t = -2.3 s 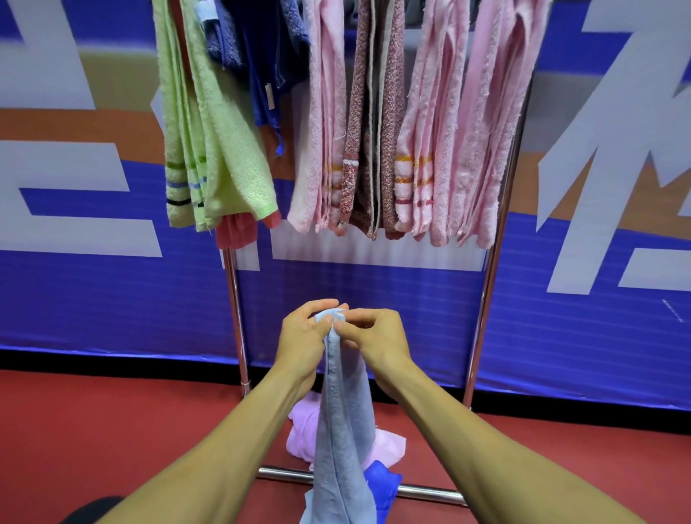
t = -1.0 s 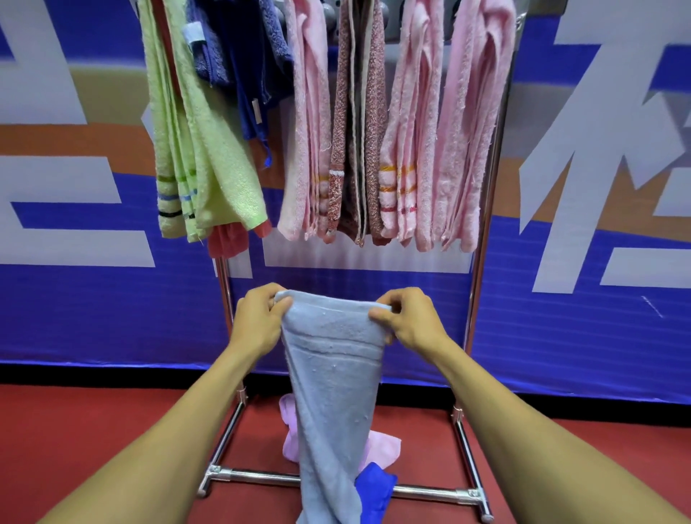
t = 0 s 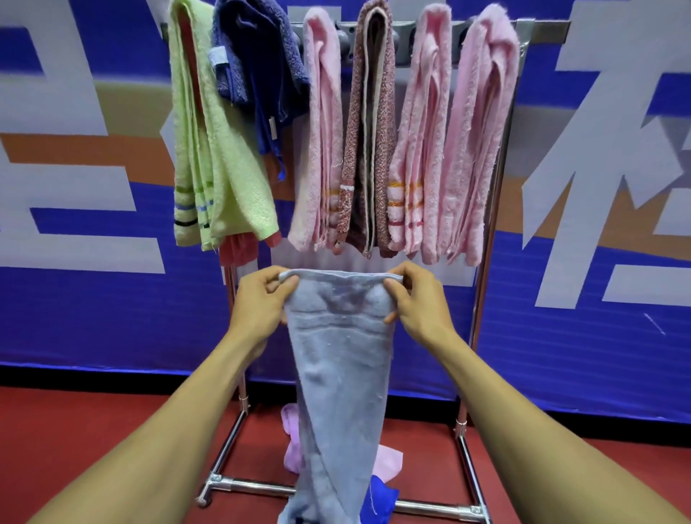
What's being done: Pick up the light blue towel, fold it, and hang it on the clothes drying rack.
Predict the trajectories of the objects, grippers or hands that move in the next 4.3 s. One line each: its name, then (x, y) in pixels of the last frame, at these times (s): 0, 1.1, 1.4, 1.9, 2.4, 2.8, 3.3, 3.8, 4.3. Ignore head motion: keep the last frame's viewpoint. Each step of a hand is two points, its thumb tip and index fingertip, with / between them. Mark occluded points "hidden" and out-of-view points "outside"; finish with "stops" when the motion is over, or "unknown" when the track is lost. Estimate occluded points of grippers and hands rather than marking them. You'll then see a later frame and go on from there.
light blue towel: (341, 411) (343, 450) (343, 450) (343, 439) (336, 427) (328, 406) (344, 416) (334, 404) (356, 412)
left hand: (293, 285)/(300, 289) (340, 328)/(335, 343) (329, 329)/(337, 340) (334, 331)/(341, 329) (325, 305)/(332, 308) (319, 271)/(325, 273) (351, 332)/(352, 321) (314, 286)/(325, 295) (354, 340)/(356, 334)
right hand: (391, 280)/(390, 290) (343, 327)/(349, 333) (347, 338)/(330, 333) (363, 338)/(365, 309) (363, 314)/(362, 317) (367, 277)/(363, 281) (361, 283)/(366, 292) (342, 341)/(347, 349) (365, 300)/(363, 336)

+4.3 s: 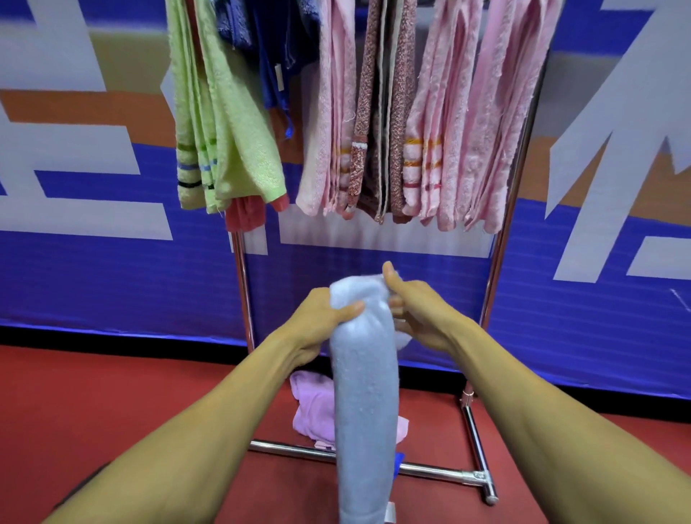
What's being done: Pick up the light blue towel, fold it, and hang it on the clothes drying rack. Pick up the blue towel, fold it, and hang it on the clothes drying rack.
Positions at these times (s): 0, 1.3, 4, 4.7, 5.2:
light blue towel: (365, 378) (366, 353) (330, 151) (345, 116) (333, 105)
left hand: (365, 307)/(367, 301) (359, 300)/(350, 319) outside (325, 169)/(318, 181) (332, 335)/(335, 344)
right hand: (377, 266)/(373, 304) (360, 309)/(350, 312) (344, 31)/(346, 10) (359, 147)/(370, 172) (353, 339)/(355, 347)

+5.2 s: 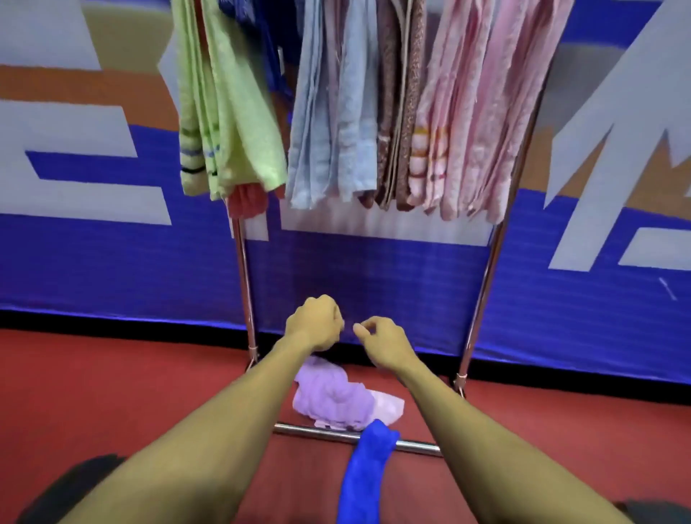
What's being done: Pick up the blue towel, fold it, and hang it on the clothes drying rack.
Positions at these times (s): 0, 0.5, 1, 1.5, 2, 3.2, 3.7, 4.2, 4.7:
royal blue towel: (364, 481) (364, 481) (358, 488) (355, 439) (342, 354) (369, 375) (365, 337) (349, 339) (341, 343)
left hand: (336, 322)/(339, 331) (340, 420)/(341, 422) (357, 450)/(359, 442) (371, 401)/(357, 404) (365, 305)/(352, 304) (318, 288)/(328, 298) (322, 284)/(324, 289) (309, 265)/(314, 268) (297, 260)/(292, 268)
right hand: (356, 326)/(358, 334) (371, 435)/(370, 443) (376, 452)/(374, 459) (355, 388)/(359, 398) (377, 300)/(361, 278) (360, 288)/(372, 293) (377, 280)/(386, 285) (381, 293)/(384, 282) (372, 292)/(392, 304)

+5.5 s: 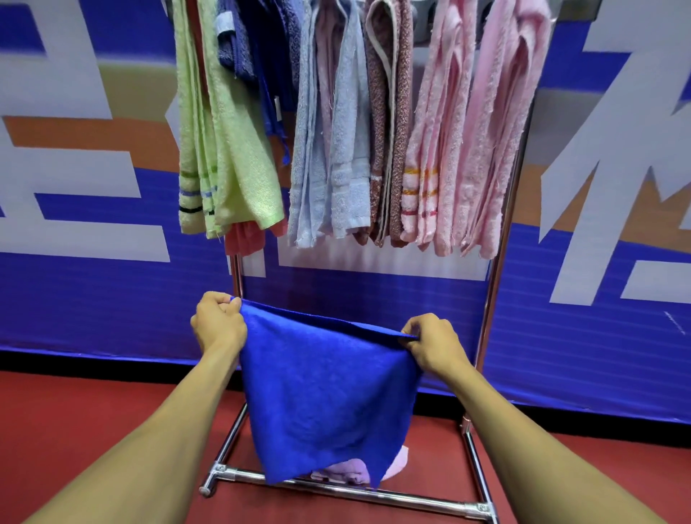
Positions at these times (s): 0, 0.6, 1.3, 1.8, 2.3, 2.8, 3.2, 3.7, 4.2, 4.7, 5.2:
royal blue towel: (329, 389) (344, 421) (336, 403) (348, 420) (330, 409) (327, 385) (313, 405) (317, 387) (322, 405) (320, 390) (319, 394)
left hand: (230, 298)/(234, 302) (267, 312)/(264, 327) (330, 315)/(326, 332) (341, 311)/(340, 332) (319, 311)/(313, 324) (286, 309)/(286, 319) (288, 306)/(287, 318) (289, 304)/(289, 314) (282, 307)/(283, 318) (295, 304)/(295, 315) (282, 303)/(282, 315)
right hand: (405, 341)/(403, 345) (384, 331)/(385, 340) (347, 339)/(353, 348) (345, 320)/(363, 343) (356, 377)/(393, 373) (361, 366)/(375, 361) (366, 363)/(379, 360) (365, 371)/(354, 370) (352, 350)/(369, 342) (372, 362)/(376, 351) (362, 361)/(373, 343)

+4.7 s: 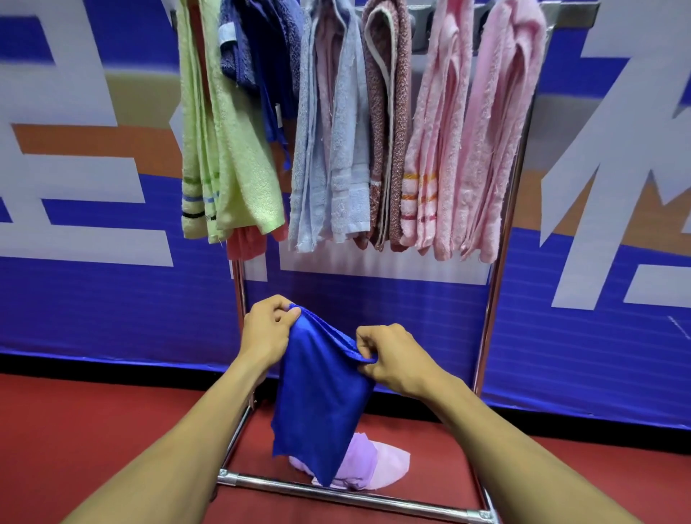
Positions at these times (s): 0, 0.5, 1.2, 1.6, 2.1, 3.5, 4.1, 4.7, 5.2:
royal blue towel: (320, 394) (319, 398) (317, 388) (327, 391) (303, 383) (338, 405) (348, 404) (355, 404) (350, 381)
left hand: (296, 308)/(296, 319) (283, 307)/(283, 319) (291, 303)/(292, 314) (287, 302)/(291, 312) (281, 301)/(285, 311) (348, 323)/(342, 335) (351, 332)/(344, 326) (352, 322)/(346, 316) (306, 298)/(299, 296)
right hand: (371, 366)/(375, 355) (362, 365)/(373, 347) (362, 353)/(369, 336) (363, 339)/(356, 336) (361, 347)/(370, 350) (360, 327)/(366, 320) (373, 328)/(366, 313) (358, 327)/(363, 329) (347, 341)/(358, 357)

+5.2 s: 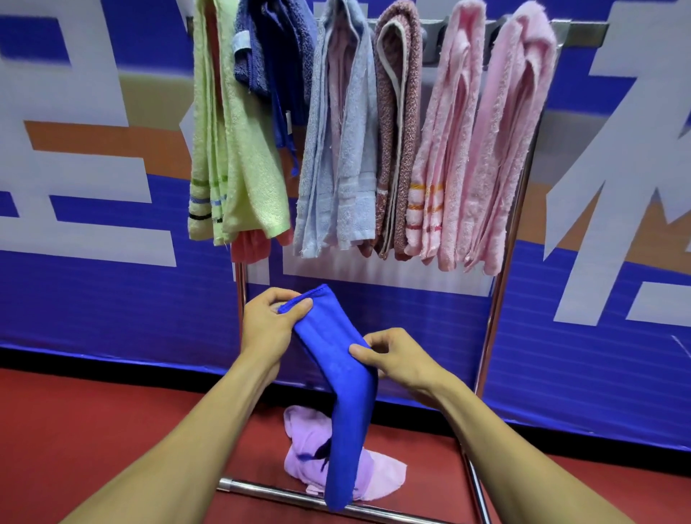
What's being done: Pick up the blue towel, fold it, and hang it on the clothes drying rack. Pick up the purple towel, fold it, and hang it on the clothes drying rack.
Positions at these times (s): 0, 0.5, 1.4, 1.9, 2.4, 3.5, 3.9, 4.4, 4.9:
royal blue towel: (350, 389) (376, 411) (352, 369) (392, 201) (402, 60) (405, 67) (403, 83) (402, 74) (398, 104)
left hand: (309, 303)/(302, 302) (370, 360)/(362, 358) (352, 325)/(329, 344) (359, 162)/(378, 171) outside/(377, 16) (384, 36)/(400, 23) (383, 95)/(384, 100) (369, 151)/(363, 167) (323, 355)/(332, 363)
right hand: (348, 348)/(359, 366) (360, 370)/(350, 375) (371, 350)/(390, 369) (409, 168)/(392, 195) outside/(411, 10) (418, 42)/(409, 38) (404, 103)/(409, 110) (405, 154)/(408, 175) (352, 357)/(352, 369)

